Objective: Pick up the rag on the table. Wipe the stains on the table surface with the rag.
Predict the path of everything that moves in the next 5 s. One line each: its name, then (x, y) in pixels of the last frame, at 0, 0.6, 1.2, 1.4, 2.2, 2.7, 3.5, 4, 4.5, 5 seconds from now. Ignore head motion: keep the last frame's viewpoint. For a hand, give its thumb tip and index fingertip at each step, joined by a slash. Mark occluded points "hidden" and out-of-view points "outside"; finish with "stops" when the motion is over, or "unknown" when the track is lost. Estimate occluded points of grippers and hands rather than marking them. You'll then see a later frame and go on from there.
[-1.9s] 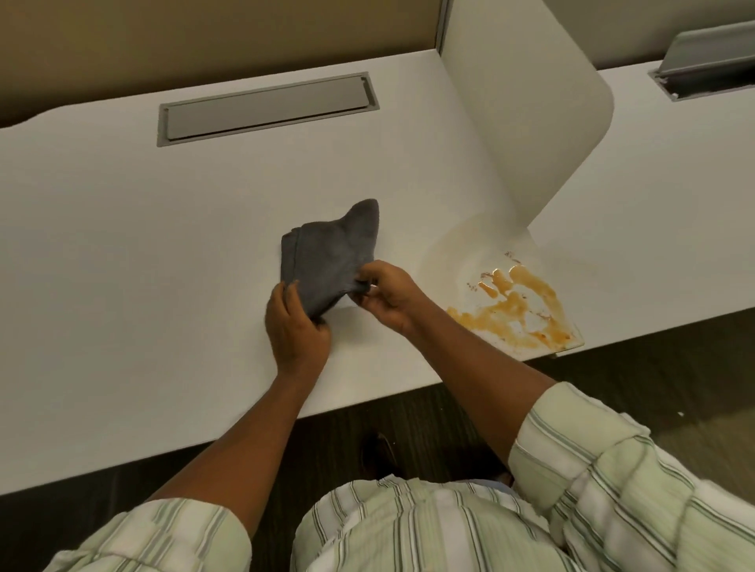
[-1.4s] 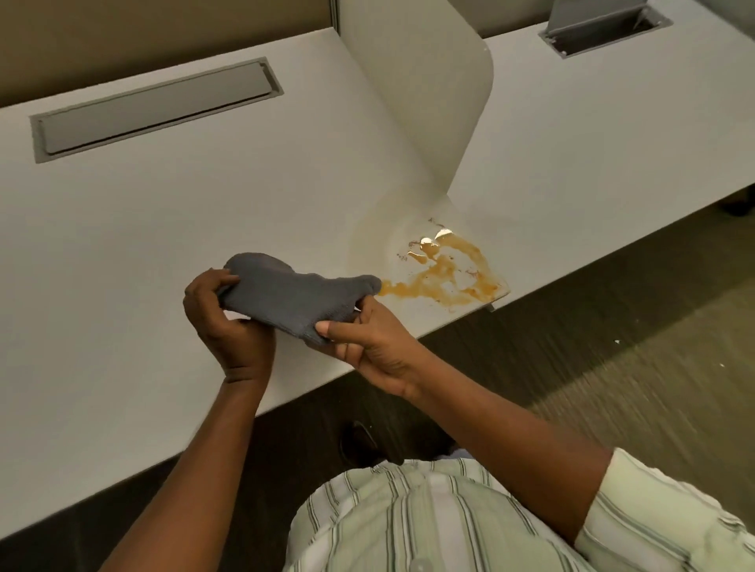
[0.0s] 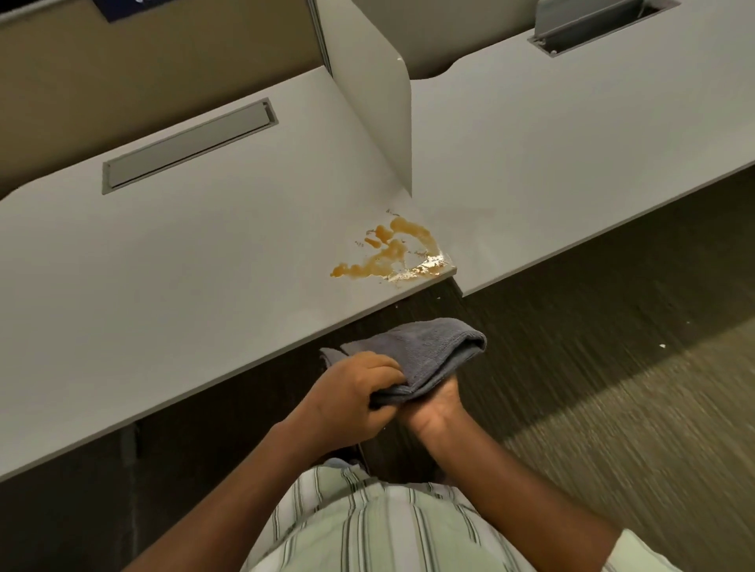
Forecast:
dark gray rag: (413, 354) (411, 336) (355, 274) (343, 295) (355, 261) (365, 239) (387, 217) (381, 216) (415, 233) (395, 205)
left hand: (395, 401)/(406, 380) (303, 242)/(309, 247) (316, 221)/(315, 214) (314, 225)/(314, 216) (303, 218)/(306, 212) (303, 218)/(305, 214) (308, 219)/(305, 214) (306, 220)/(303, 213) (306, 219)/(307, 217) (294, 216)/(295, 212)
right hand: (431, 337)/(389, 339) (420, 331)/(408, 324) (351, 287)/(364, 269) (324, 308)/(333, 281) (324, 264)/(330, 242) (333, 237)/(344, 215) (359, 208)/(368, 199) (345, 211)/(357, 206) (390, 224)/(397, 226) (364, 200)/(371, 192)

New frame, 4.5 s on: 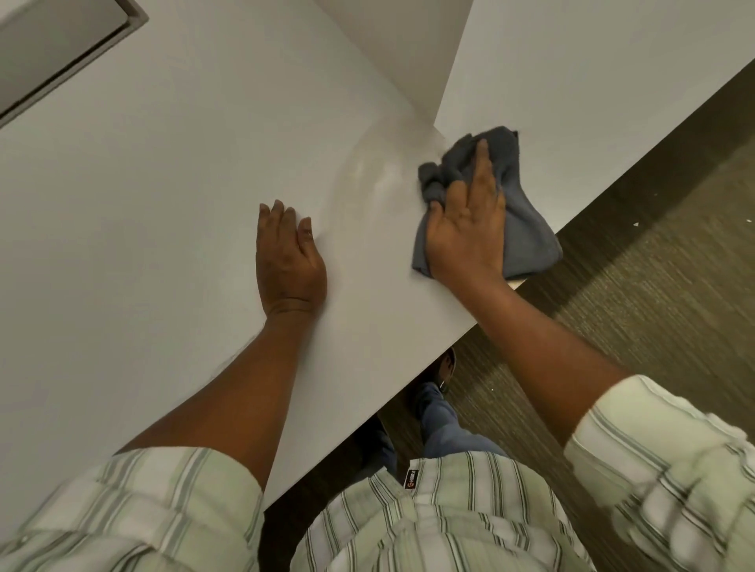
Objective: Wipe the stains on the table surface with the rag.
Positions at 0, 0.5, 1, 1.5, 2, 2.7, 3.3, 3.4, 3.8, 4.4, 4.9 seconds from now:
dark gray rag: (484, 212) (442, 171) (457, 179) (401, 200) (508, 231) (505, 279) (470, 215) (447, 187) (431, 147) (433, 152) (473, 213)
left hand: (299, 223)/(290, 212) (277, 224)/(268, 210) (282, 223)/(280, 215) (285, 223)/(270, 211) (293, 228)/(288, 221) (293, 222)/(288, 221) (307, 220)/(286, 220) (307, 221)/(286, 219) (306, 223)/(289, 220) (311, 256)/(294, 250) (345, 323)/(325, 298)
right hand: (439, 204)/(446, 203) (388, 170)/(392, 151) (407, 169)/(414, 157) (355, 193)/(360, 180) (470, 202)/(482, 198) (469, 248)/(478, 247) (417, 194)/(426, 195) (395, 170)/(404, 171) (378, 133)/(389, 132) (382, 140)/(389, 129) (413, 205)/(420, 197)

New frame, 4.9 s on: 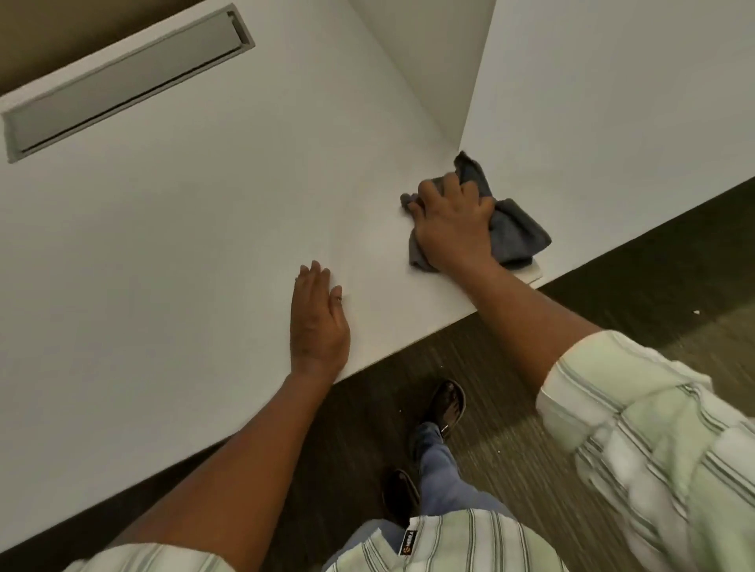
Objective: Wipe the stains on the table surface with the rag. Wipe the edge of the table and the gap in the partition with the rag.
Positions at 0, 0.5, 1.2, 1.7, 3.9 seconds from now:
dark gray rag: (472, 222) (435, 300) (484, 191) (467, 160) hidden
left hand: (332, 291)/(322, 268) (323, 333)/(322, 308) (345, 270)/(332, 262) (342, 267)/(331, 260) unknown
right hand: (417, 204)/(427, 200) (385, 293)/(386, 275) (433, 166)/(445, 156) (423, 145)/(428, 132) unknown

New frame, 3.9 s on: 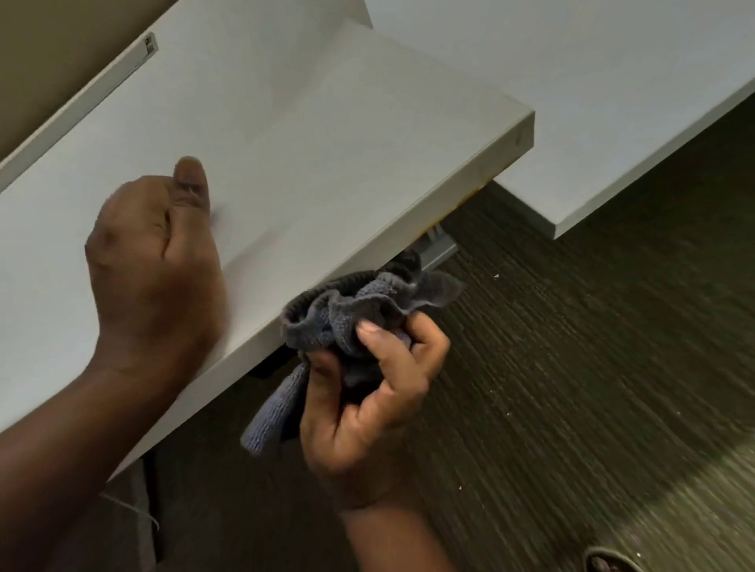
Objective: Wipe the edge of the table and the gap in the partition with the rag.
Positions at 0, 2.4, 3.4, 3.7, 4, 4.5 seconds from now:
dark gray rag: hidden (461, 230) (541, 348) (604, 320) (601, 256) (623, 228)

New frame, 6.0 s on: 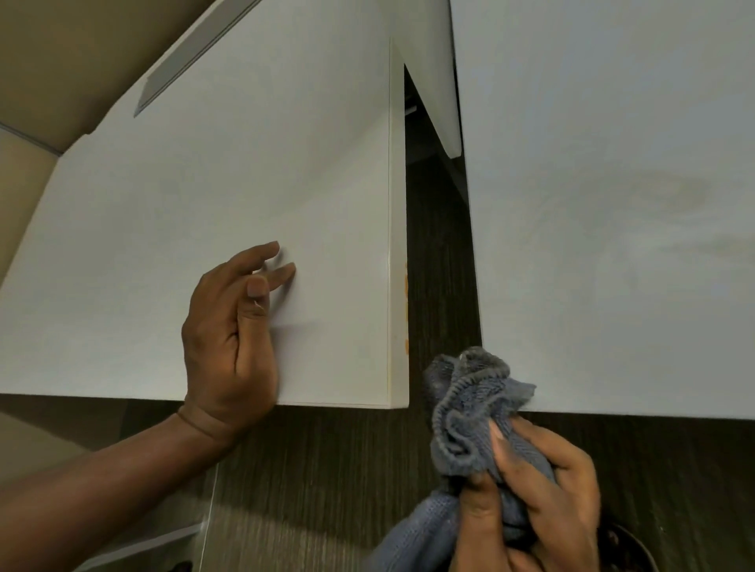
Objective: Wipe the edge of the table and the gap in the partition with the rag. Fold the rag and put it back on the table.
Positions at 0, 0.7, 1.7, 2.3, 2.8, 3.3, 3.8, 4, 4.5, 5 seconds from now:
dark gray rag: (460, 454) (405, 460) (386, 347) (413, 418) (422, 245) (405, 505) (437, 514) outside outside outside
left hand: (245, 282)/(275, 257) (249, 280)/(281, 263) (257, 284)/(280, 262) (257, 283)/(277, 257) (259, 280)/(286, 267) (259, 283)/(281, 276) (284, 285)/(293, 291) (238, 312)/(269, 311) (6, 419)/(106, 471) unknown
right hand: (477, 463)/(486, 408) (406, 424)/(408, 383) (381, 264)/(384, 262) (402, 314)/(394, 302) (405, 170)/(398, 170) (397, 370)/(374, 371) (399, 378)/(383, 397) (378, 445)/(357, 453) (86, 566)/outside unknown

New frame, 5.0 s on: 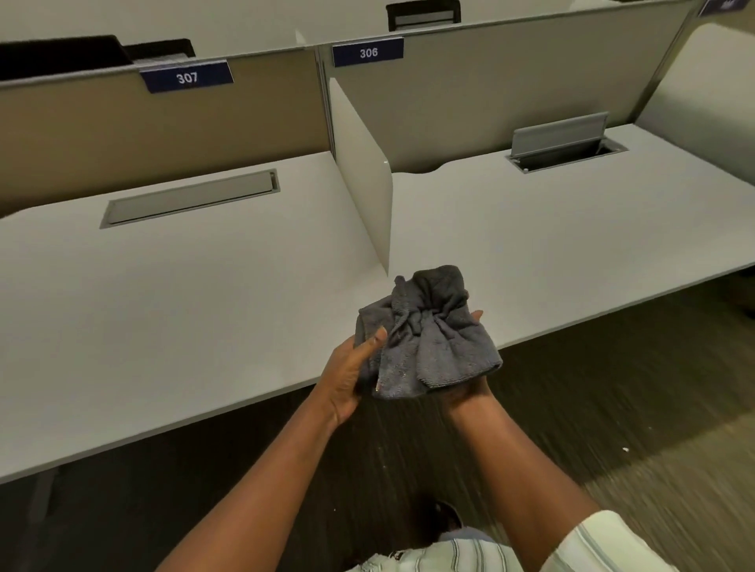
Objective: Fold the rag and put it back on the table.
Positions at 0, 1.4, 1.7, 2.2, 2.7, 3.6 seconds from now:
dark gray rag: (427, 336) (415, 290) (368, 287) (240, 278) (209, 281) (208, 283)
left hand: (387, 336)/(390, 334) (382, 300)/(364, 273) (328, 297)/(314, 264) (205, 287)/(195, 257) (179, 293)/(171, 270) (167, 292)/(162, 288)
right hand: (466, 326)/(438, 322) (456, 255)/(423, 264) (394, 279)/(386, 269) (272, 283)/(267, 259) (242, 279)/(231, 263) (246, 283)/(266, 274)

